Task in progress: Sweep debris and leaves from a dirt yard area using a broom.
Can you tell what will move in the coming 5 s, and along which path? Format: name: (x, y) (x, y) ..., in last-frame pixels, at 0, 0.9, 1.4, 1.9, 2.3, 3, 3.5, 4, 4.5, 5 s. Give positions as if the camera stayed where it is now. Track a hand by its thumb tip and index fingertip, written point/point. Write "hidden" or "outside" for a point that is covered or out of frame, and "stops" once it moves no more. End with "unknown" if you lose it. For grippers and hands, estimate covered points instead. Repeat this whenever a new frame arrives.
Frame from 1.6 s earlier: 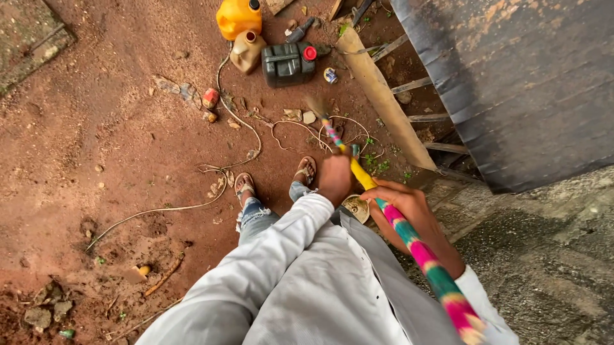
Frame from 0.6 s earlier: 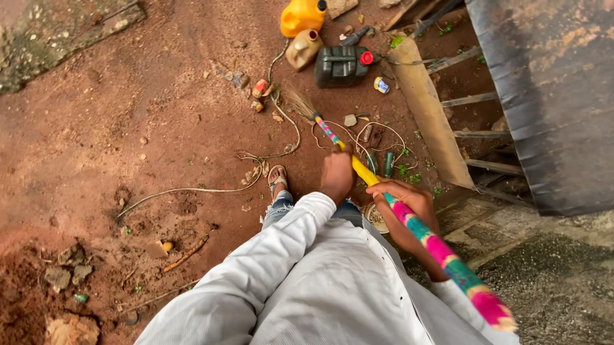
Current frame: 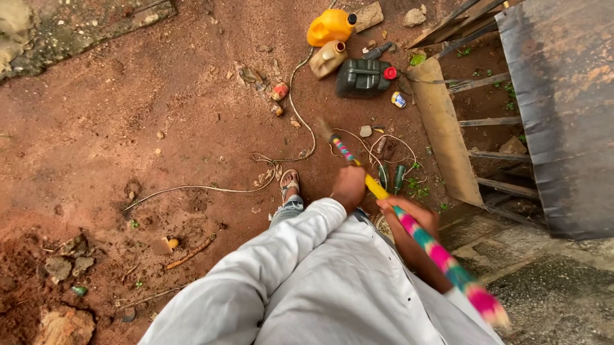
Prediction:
broom with multicolored striped handle: (378, 190) (341, 158) (302, 146) (283, 142) (260, 152) (178, 90) (105, 11) (87, 6) outside (158, 2)
left hand: (361, 173)/(362, 179) (326, 141)/(327, 132) (288, 132)/(289, 128) (278, 138)/(278, 137) (249, 147)/(251, 145) (176, 99)/(178, 101) (131, 30)/(133, 31) (123, 26)/(122, 23) (155, 19)/(164, 17) (182, 38)/(186, 40)
right hand: (385, 207)/(380, 201) (342, 178)/(338, 175) (300, 164)/(295, 162) (282, 155)/(277, 154) (260, 167)/(255, 165) (161, 71)/(159, 78) outside outside outside outside

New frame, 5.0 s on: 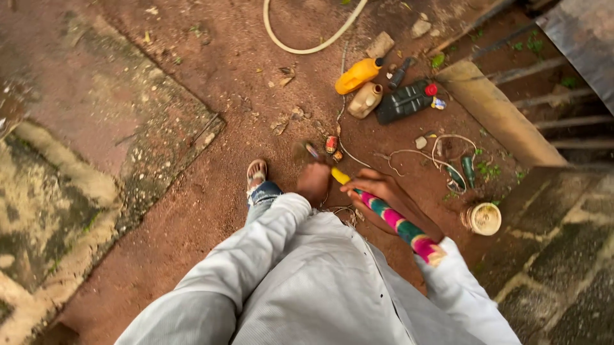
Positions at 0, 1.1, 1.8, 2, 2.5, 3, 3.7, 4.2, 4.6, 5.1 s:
broom with multicolored striped handle: (342, 177) (323, 145) (295, 114) (317, 117) (332, 98) (459, 11) outside (546, 78) (567, 77) (547, 55)
left hand: (329, 178)/(330, 177) (325, 147)/(330, 146) (293, 110)/(296, 106) (311, 117)/(324, 109) (316, 88)/(322, 86) (418, 13)/(431, 11) (492, 3)/(494, 13) (529, 62)/(553, 80) (493, 48)/(517, 57) (473, 47)/(498, 46)
right hand: (353, 199)/(345, 189) (314, 149)/(317, 141) (291, 122)/(292, 114) (305, 117)/(307, 110) (343, 101)/(341, 96) outside outside (509, 70)/(503, 77) (532, 85)/(537, 90) (494, 74)/(514, 79)

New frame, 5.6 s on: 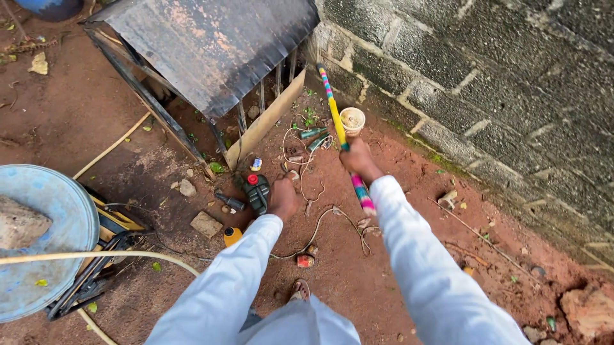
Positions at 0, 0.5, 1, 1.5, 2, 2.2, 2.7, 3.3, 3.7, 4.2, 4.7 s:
broom with multicolored striped handle: (338, 123) (328, 124) (331, 181) (295, 189) (223, 156) (184, 134) (159, 115) (146, 126) (152, 129) (143, 131) (103, 142)
metal barred cage door: (149, 101) (149, 101) (149, 101) (149, 101) (149, 101) (149, 101) (113, 95) (84, 94) (79, 93) (61, 115) outside
left hand: (297, 194)/(293, 176) (270, 186)/(269, 170) (299, 207)/(287, 167) (259, 200)/(261, 188) (189, 156)/(189, 148) (176, 130)/(178, 115) (169, 142)/(173, 139) (144, 138)/(136, 142) (120, 130)/(122, 132) (73, 157)/(69, 157) (129, 173)/(132, 149)
right hand: (343, 153)/(341, 149) (332, 146)/(331, 148) (399, 209)/(359, 182) (309, 218)/(294, 194) (209, 153)/(207, 154) (169, 132)/(169, 132) (144, 118)/(148, 118) (131, 129)/(136, 130) (141, 129)/(143, 131) (131, 132)/(134, 130) (92, 147)/(91, 142)

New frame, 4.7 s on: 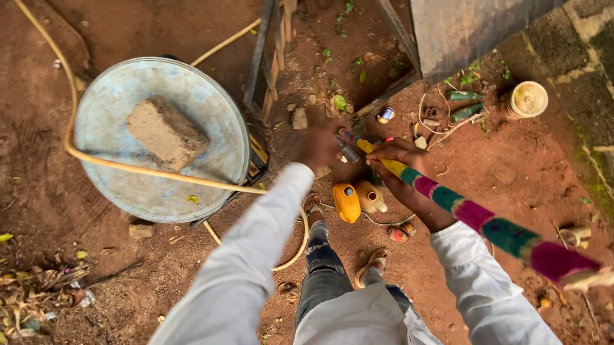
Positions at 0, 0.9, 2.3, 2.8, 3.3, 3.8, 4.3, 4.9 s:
broom with multicolored striped handle: (390, 165) (387, 122) (389, 163) (409, 155) (388, 151) (377, 164) (371, 129) (365, 122)
left hand: (335, 154)/(343, 120) (384, 124)/(387, 107) (378, 145)/(381, 144) (392, 144)/(394, 145) (373, 137)/(377, 131) (366, 154)/(371, 148) (359, 123)/(361, 113) (356, 113)/(357, 104)
right hand: (371, 164)/(370, 156) (387, 141)/(387, 140) (411, 208)/(407, 199) (436, 190)/(435, 182) (420, 197)/(408, 184) (404, 211)/(396, 197) (400, 170)/(394, 157) (394, 169)/(381, 155)

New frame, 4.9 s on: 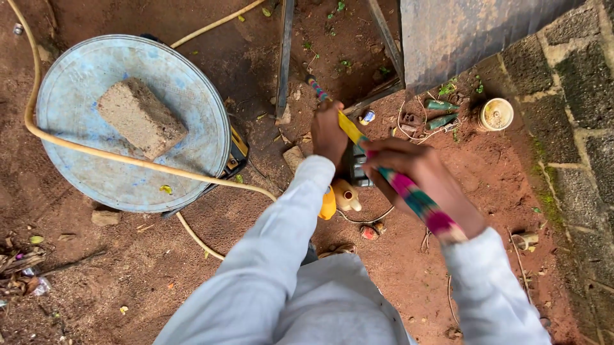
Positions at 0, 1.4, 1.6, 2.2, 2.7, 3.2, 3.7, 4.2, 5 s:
broom with multicolored striped handle: (350, 128) (374, 199) (391, 198) (389, 215) (394, 217) (388, 214) (390, 215) (394, 219) (361, 221)
left hand: (341, 116)/(343, 107) (360, 180)/(360, 176) (384, 176)/(380, 170) (376, 197)/(376, 195) (382, 200)/(382, 195) (376, 193)/(378, 189) (381, 195)/(379, 191) (377, 183)/(378, 174) (349, 195)/(346, 199)
right hand: (376, 179)/(365, 165) (402, 245)/(402, 238) (412, 254)/(412, 245) (405, 258)/(406, 249) (411, 263)/(411, 255) (400, 269)/(402, 259) (409, 279)/(410, 269) (426, 298)/(428, 291) (393, 280)/(393, 273)

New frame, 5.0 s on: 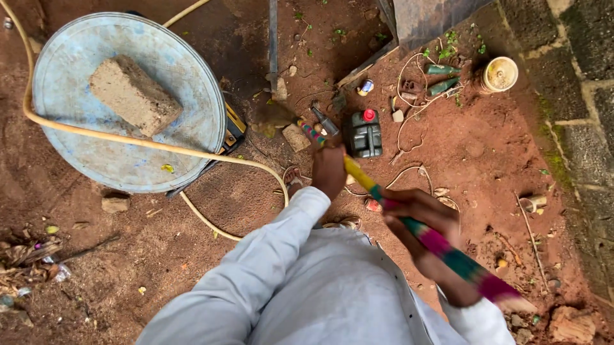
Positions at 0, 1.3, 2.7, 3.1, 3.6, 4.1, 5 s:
broom with multicolored striped handle: (358, 173) (315, 197) (355, 202) (344, 209) (335, 224) (372, 242) (338, 228)
left hand: (348, 155)/(345, 159) (312, 175)/(307, 172) (352, 180)/(348, 176) (338, 185)/(335, 180) (324, 202)/(318, 196) (350, 216)/(344, 212) (326, 200)/(318, 197)
right hand: (386, 217)/(387, 211) (333, 251)/(332, 243) (363, 254)/(366, 250) (359, 272)/(354, 261) (370, 279)/(366, 271) (420, 293)/(416, 290) (380, 279)/(373, 273)

